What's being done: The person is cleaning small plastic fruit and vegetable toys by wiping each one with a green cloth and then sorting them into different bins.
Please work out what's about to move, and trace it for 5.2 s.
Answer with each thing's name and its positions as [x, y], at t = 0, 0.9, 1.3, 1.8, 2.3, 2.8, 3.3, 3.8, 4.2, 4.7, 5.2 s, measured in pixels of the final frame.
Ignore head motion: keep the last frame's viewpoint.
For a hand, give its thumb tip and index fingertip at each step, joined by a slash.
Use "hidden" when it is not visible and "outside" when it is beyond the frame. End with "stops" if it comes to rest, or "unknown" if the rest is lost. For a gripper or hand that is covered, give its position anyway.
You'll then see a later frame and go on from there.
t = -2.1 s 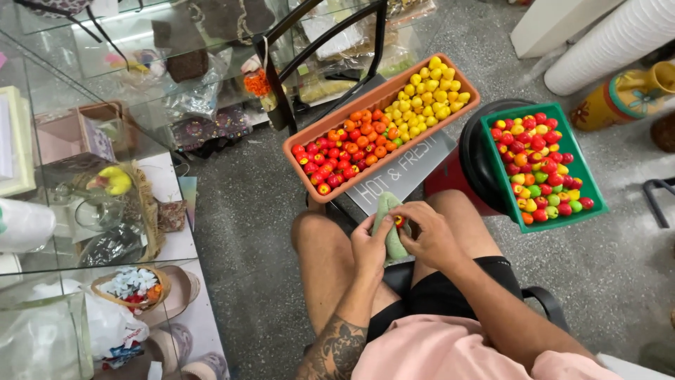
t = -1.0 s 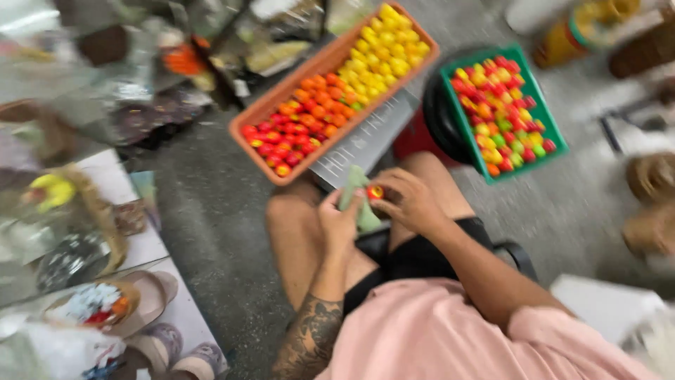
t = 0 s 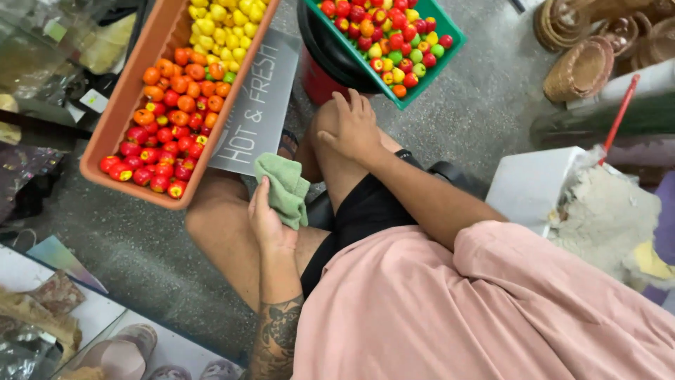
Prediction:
green cloth: [284, 187] [281, 180] [267, 194] [267, 194] [260, 187] [264, 183] [253, 184] [261, 184] [257, 184] [251, 186] [250, 186]
small red toy apple: hidden hidden hidden hidden [260, 154] [254, 177] [250, 184] [259, 185] [263, 185] [263, 185] [264, 178]
left hand: [265, 175]/[271, 175] [263, 180]/[277, 184] [254, 196]/[262, 191] [254, 201]/[261, 194] [236, 192]/[245, 183] [255, 177]/[250, 167] [255, 181]/[244, 175] [265, 178]/[252, 171] [263, 179]/[254, 172] [258, 180]/[247, 176] [252, 177]/[245, 169]
right hand: [321, 135]/[335, 95] [275, 121]/[274, 112] [194, 128]/[175, 131] [201, 130]/[188, 124] [266, 167]/[254, 140] [265, 182]/[244, 170] [261, 188]/[236, 183] [264, 190]/[242, 182] [266, 194]/[249, 181] [264, 189]/[248, 181] [266, 182]/[250, 171]

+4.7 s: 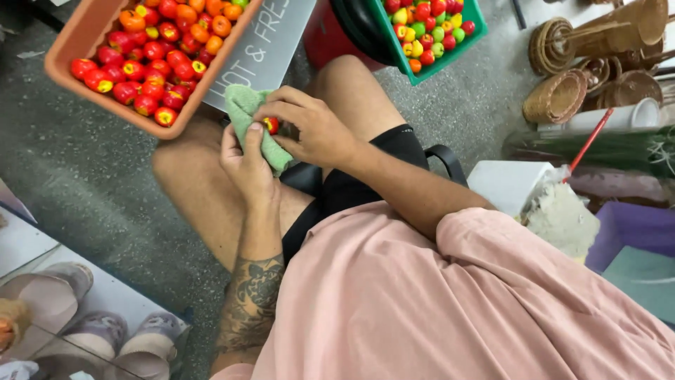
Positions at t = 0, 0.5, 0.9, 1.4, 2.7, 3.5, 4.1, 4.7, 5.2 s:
green cloth: [253, 125] [254, 124] [257, 126] [258, 124] [261, 135] [271, 138] [276, 138] [267, 139] [255, 133]
small red toy apple: [270, 126] [271, 118] [272, 115] [268, 118] [284, 103] hidden hidden hidden hidden
left hand: [263, 120]/[251, 113] [258, 114]/[250, 104] [256, 122]/[254, 113] [258, 123]/[252, 112] [255, 119]/[250, 116] [259, 129]/[258, 120] [269, 122]/[262, 117] [245, 124]/[257, 133] [220, 132]/[232, 116]
right hand: [270, 131]/[256, 116] [271, 125]/[259, 106] [269, 123]/[264, 101] [280, 122]/[255, 108] [282, 115]/[281, 87] outside/[405, 2] [319, 101]/[339, 61] [318, 100]/[338, 61] [309, 99]/[327, 67]

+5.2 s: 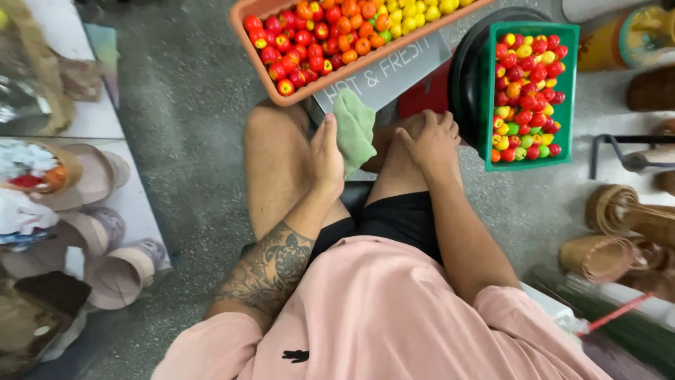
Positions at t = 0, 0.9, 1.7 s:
green cloth: [353, 130] [405, 187] [347, 80]
left hand: [330, 114]/[343, 108] [369, 226]/[344, 202] [339, 207]/[320, 194]
right hand: [397, 130]/[425, 115] [405, 190]/[411, 179] [384, 90]/[388, 74]

